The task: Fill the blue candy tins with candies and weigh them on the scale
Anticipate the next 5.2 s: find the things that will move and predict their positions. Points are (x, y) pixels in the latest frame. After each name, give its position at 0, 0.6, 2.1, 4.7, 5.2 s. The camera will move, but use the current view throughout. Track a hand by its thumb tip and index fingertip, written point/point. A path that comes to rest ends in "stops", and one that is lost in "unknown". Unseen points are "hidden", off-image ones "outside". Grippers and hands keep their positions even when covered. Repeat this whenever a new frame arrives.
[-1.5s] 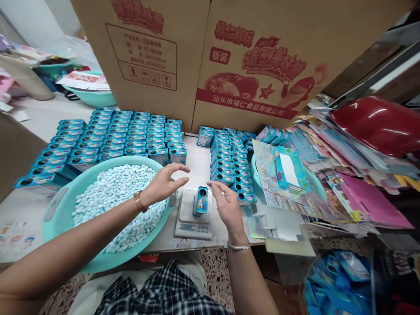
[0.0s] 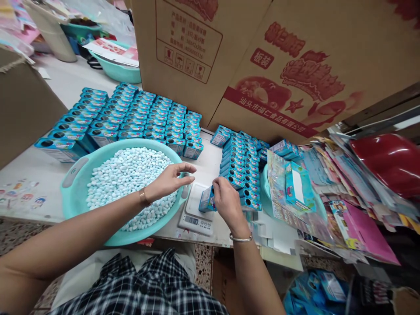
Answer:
left hand: (196, 178)/(197, 172) (196, 178)/(196, 172) (186, 161)/(187, 156) outside outside
right hand: (216, 183)/(213, 186) (222, 181)/(217, 183) (251, 201)/(247, 200) unknown

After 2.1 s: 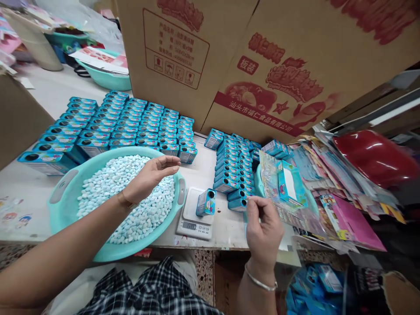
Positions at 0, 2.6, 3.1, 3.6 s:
left hand: (181, 168)/(182, 162) outside outside outside

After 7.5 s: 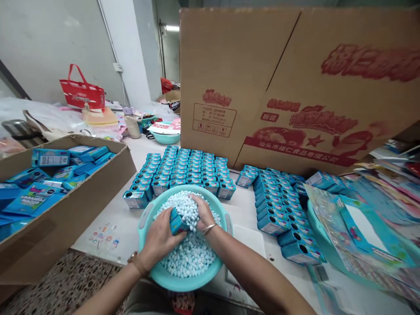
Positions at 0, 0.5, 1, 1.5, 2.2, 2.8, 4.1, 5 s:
blue candy tin: (177, 225) (174, 218) (174, 220) (174, 221) (176, 221) (173, 234) (175, 219) (178, 227)
blue candy tin: (177, 214) (175, 205) (175, 208) (175, 209) (176, 211) (176, 224) (175, 207) (178, 214)
left hand: (183, 228)/(175, 208) (180, 222)/(170, 203) (180, 224)/(171, 204) (181, 225)/(172, 204) (180, 228)/(174, 206) (176, 234)/(173, 221) (180, 228)/(174, 205) (183, 234)/(172, 207)
right hand: (191, 195)/(188, 195) (185, 190)/(185, 192) (186, 192)/(185, 192) (186, 192)/(185, 194) (186, 196)/(185, 197) (184, 201)/(184, 201) (187, 194)/(186, 197) (197, 196)/(190, 199)

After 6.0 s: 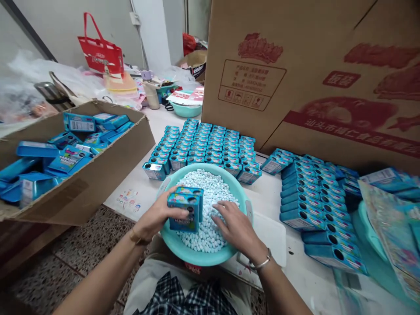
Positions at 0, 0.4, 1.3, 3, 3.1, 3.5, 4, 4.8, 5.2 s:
blue candy tin: (183, 213) (213, 215) (293, 237) (301, 236) (301, 236) (298, 204) (231, 201) (294, 233) (280, 232)
blue candy tin: (189, 196) (225, 199) (308, 232) (190, 200) stops
handful of pale blue candies: hidden hidden hidden hidden hidden hidden (229, 200) (377, 285) (380, 286)
left hand: (190, 212)/(189, 188) (220, 228)/(218, 181) (298, 253)/(298, 233) (276, 226)/(277, 194) (285, 246)/(295, 216) (280, 203)/(299, 196) (219, 201)/(235, 203) (292, 237)/(306, 224) (285, 229)/(287, 192)
right hand: (216, 216)/(212, 207) (250, 219)/(242, 214) (211, 269)/(212, 258) (199, 226)/(200, 213) (197, 227)/(198, 211) (237, 211)/(228, 209) (237, 191)/(234, 192) (392, 273)/(393, 274) (397, 279)/(402, 278)

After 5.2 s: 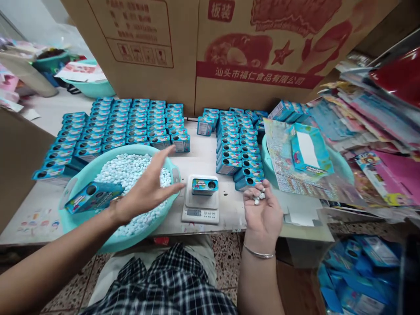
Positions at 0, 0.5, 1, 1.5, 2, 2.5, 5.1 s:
left hand: (184, 185)/(178, 150) (145, 198)/(143, 182) (180, 200)/(184, 178) (179, 197)/(182, 176) (175, 193)/(177, 174) (179, 192)/(181, 171) (183, 96)/(186, 103)
right hand: (266, 185)/(268, 183) (250, 165)/(243, 166) unknown

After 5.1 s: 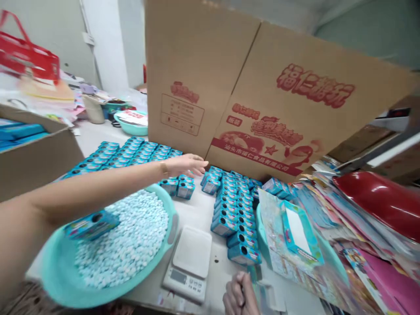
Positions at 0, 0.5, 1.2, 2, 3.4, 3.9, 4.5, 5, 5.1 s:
blue candy tin: (92, 226) (96, 221) (204, 240) stops
handful of pale blue candies: hidden (211, 260) (249, 292) (232, 241) hidden hidden hidden hidden hidden
left hand: (207, 164)/(206, 166) (94, 227)/(100, 214) (202, 251)/(209, 225) (169, 231)/(175, 206) (196, 223)/(206, 207) (198, 244)/(204, 217) (182, 231)/(188, 210) (198, 239)/(203, 215) (198, 239)/(202, 216)
right hand: (247, 274)/(237, 282) (215, 246)/(219, 246) (259, 277)/(259, 279) (239, 230)/(240, 226) (247, 249)/(247, 243) (219, 234)/(218, 223) (237, 271)/(228, 267) (161, 264)/(160, 262) (160, 256)/(159, 255)

